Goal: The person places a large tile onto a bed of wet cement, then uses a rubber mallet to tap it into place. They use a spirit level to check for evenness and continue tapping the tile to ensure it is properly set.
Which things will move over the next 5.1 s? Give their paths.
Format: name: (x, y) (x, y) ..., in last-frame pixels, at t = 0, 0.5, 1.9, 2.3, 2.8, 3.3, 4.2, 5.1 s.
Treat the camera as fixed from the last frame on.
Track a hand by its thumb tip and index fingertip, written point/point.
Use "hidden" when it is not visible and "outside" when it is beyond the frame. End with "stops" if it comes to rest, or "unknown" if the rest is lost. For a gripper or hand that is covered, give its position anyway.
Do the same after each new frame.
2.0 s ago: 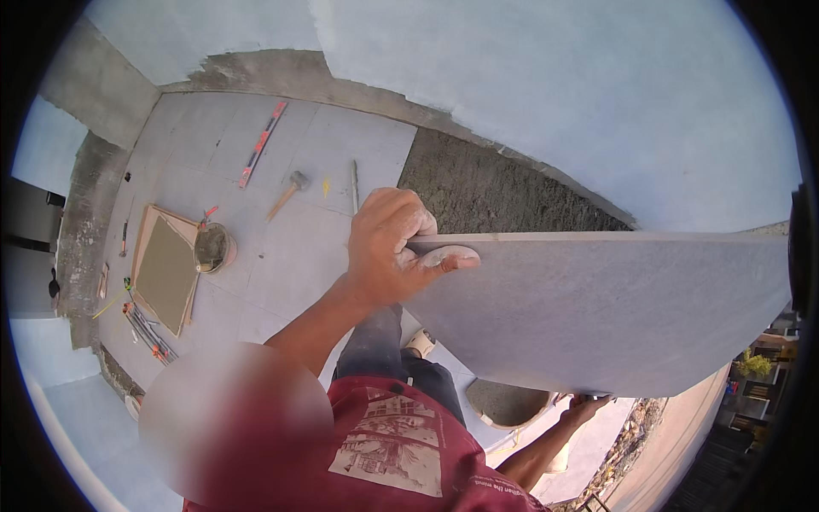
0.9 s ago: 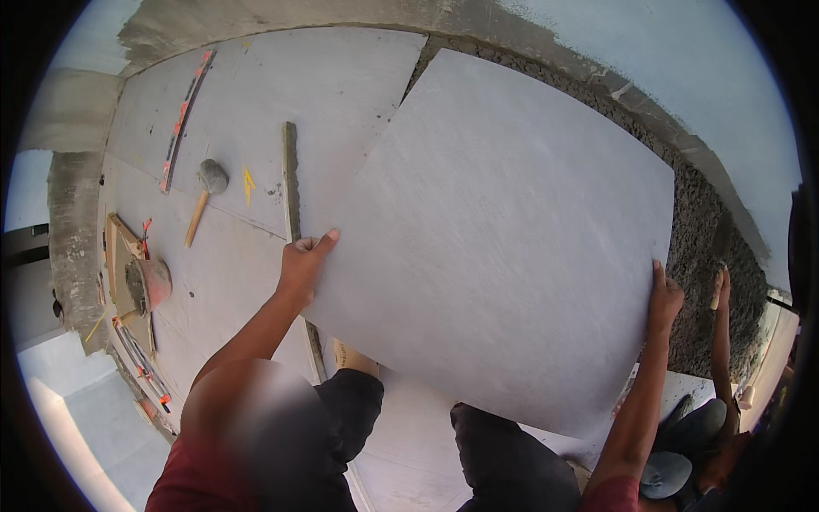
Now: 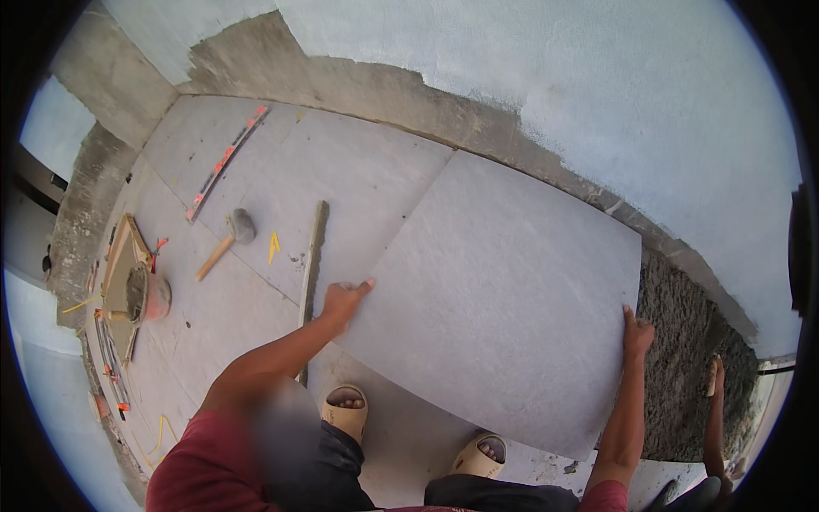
left hand: (372, 281)/(359, 300) (378, 286)/(362, 306) (390, 282)/(371, 253) (386, 321)/(385, 278) (432, 317)/(420, 274) (435, 323)/(423, 280) (418, 309)/(424, 275) (314, 254)/(293, 242)
right hand: (627, 307)/(633, 334) (624, 305)/(627, 331) (568, 298)/(586, 278) (552, 346)/(577, 325) (560, 348)/(581, 328) (514, 180)/(539, 151) (553, 235)/(591, 216) (519, 331)/(531, 320)

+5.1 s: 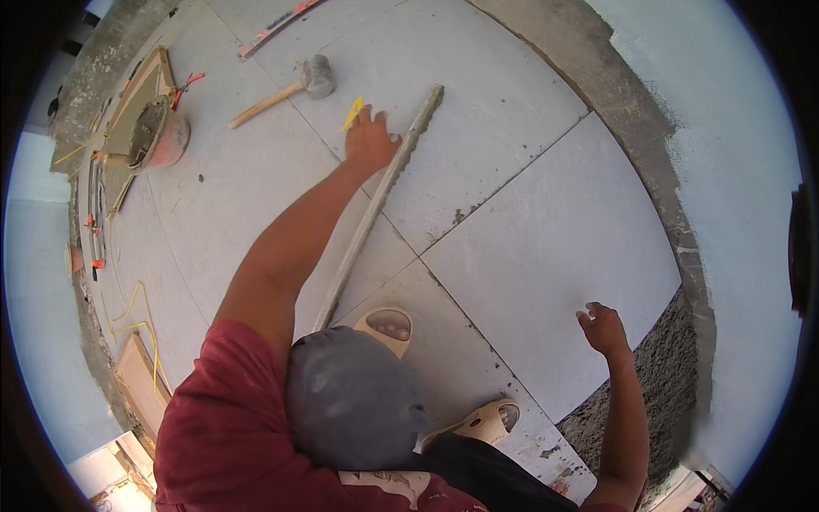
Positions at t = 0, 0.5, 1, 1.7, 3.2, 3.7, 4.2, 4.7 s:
rubber mallet with wooden handle: (294, 88) (308, 83) (293, 79) (700, 442) (737, 273) (712, 285) (665, 405) (581, 407)
left hand: (405, 140)/(382, 116) (340, 92)/(303, 78) (294, 48)/(276, 60) (726, 242)/(713, 261) (530, 298)/(562, 247) unknown
right hand: (580, 316)/(590, 310) (562, 413)/(566, 414) (599, 415)/(601, 417) (609, 385)/(606, 353) (651, 275)/(638, 289) (635, 304)/(624, 318) (604, 408)/(590, 419) (548, 429)/(535, 435)

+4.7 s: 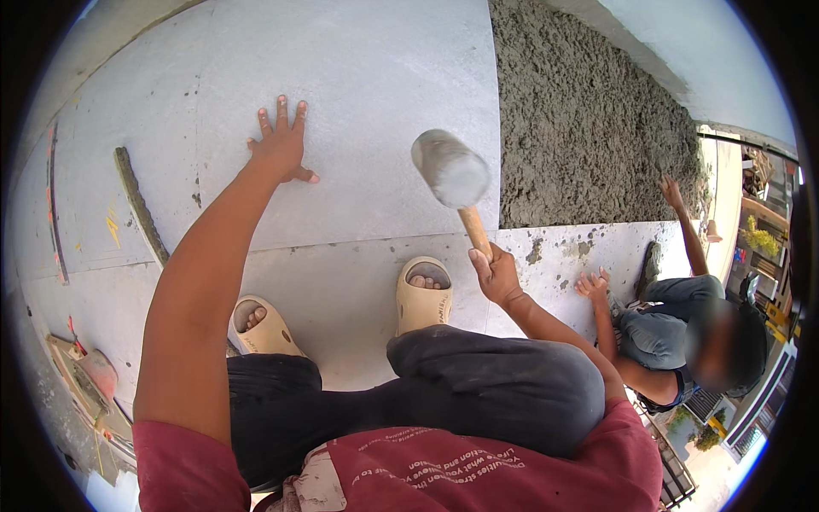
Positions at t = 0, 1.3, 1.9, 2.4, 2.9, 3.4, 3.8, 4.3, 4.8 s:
rubber mallet with wooden handle: (466, 205) (253, 30) outside outside outside (369, 104) (309, 99) (295, 26) outside
left hand: (308, 180)/(299, 104) (324, 182)/(258, 136) (323, 180)/(261, 134) (324, 182)/(266, 133) (314, 165)/(260, 137) (285, 192)/(251, 177) unknown
right hand: (474, 250)/(479, 262) (303, 70)/(335, 98) outside/(320, 30) (346, 11)/(383, 29) (459, 52)/(456, 97) (414, 175)/(434, 201) (357, 140)/(381, 155) (343, 74)/(372, 98) (302, 19)/(329, 49)

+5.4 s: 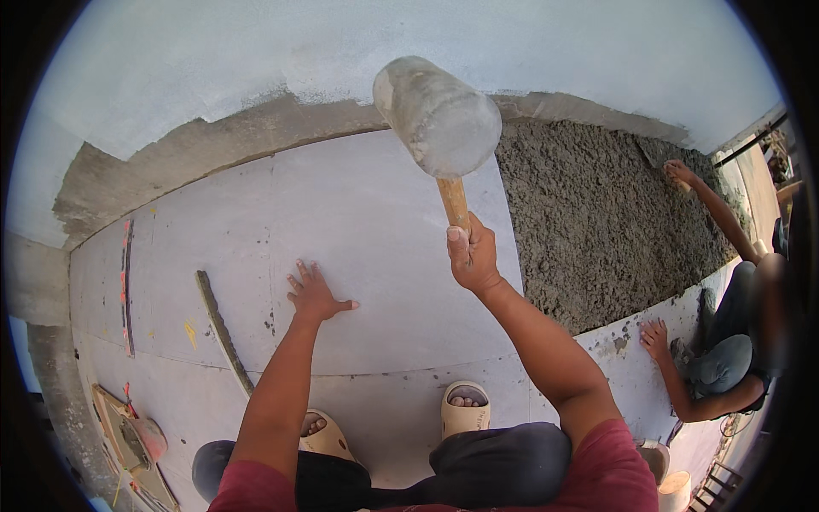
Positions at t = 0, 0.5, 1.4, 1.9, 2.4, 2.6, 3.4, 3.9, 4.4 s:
rubber mallet with wooden handle: (447, 166) (450, 181) (335, 155) (476, 178) (534, 286) (452, 232) (434, 204) (339, 192) (300, 159)
right hand: (442, 230)/(456, 244) (468, 228)/(480, 249) (356, 200)/(378, 215) (469, 280)/(469, 293) (499, 340)/(504, 343) (494, 288)/(508, 311) (462, 231)/(473, 245) (384, 219)/(404, 230) (346, 200)/(375, 220)

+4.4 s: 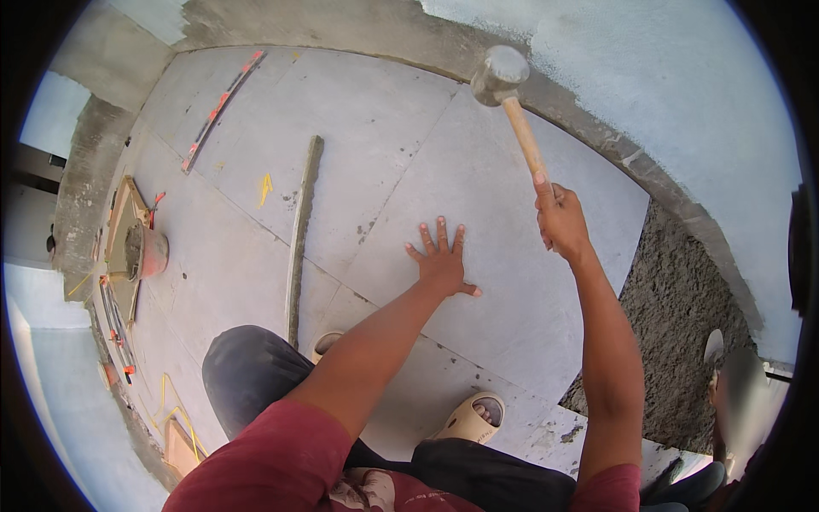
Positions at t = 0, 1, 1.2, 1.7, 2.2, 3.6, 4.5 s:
rubber mallet with wooden handle: (514, 113) (448, 221) (574, 214) (640, 291) (591, 368) (590, 207) (522, 158)
left hand: (479, 292)/(457, 226) (481, 347)/(459, 297) (481, 333)/(469, 269) (476, 318)/(468, 247) (479, 312)/(469, 252) (477, 302)/(462, 233) (449, 279)/(434, 212)
right hand: (536, 181)/(540, 214) (490, 291)/(501, 310) (556, 319)/(544, 324) (590, 338)/(576, 345) (561, 390)/(561, 400) (594, 261)/(590, 277) (517, 210)/(522, 223)

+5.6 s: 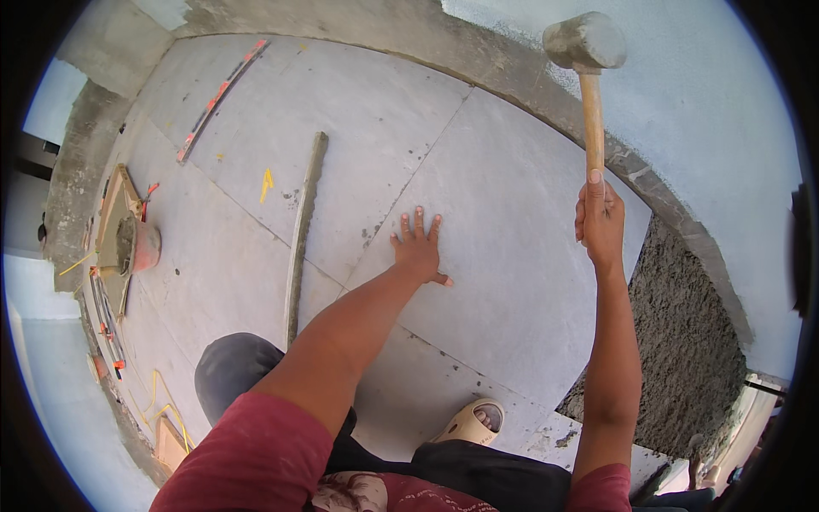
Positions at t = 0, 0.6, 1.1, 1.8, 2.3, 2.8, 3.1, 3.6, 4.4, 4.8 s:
rubber mallet with wooden handle: (590, 90) (723, 262) (644, 293) (539, 291) (483, 290) (649, 195) (637, 103) (639, 115) (657, 213) (574, 334)
right hand: (593, 174)/(581, 205) (686, 317)/(639, 306) (587, 363)/(565, 367) (525, 344)/(524, 343) (512, 336)/(521, 347) (601, 261)/(582, 269) (620, 208)/(600, 231) (618, 219)/(600, 244) (632, 280)/(612, 307) (560, 387)/(551, 401)

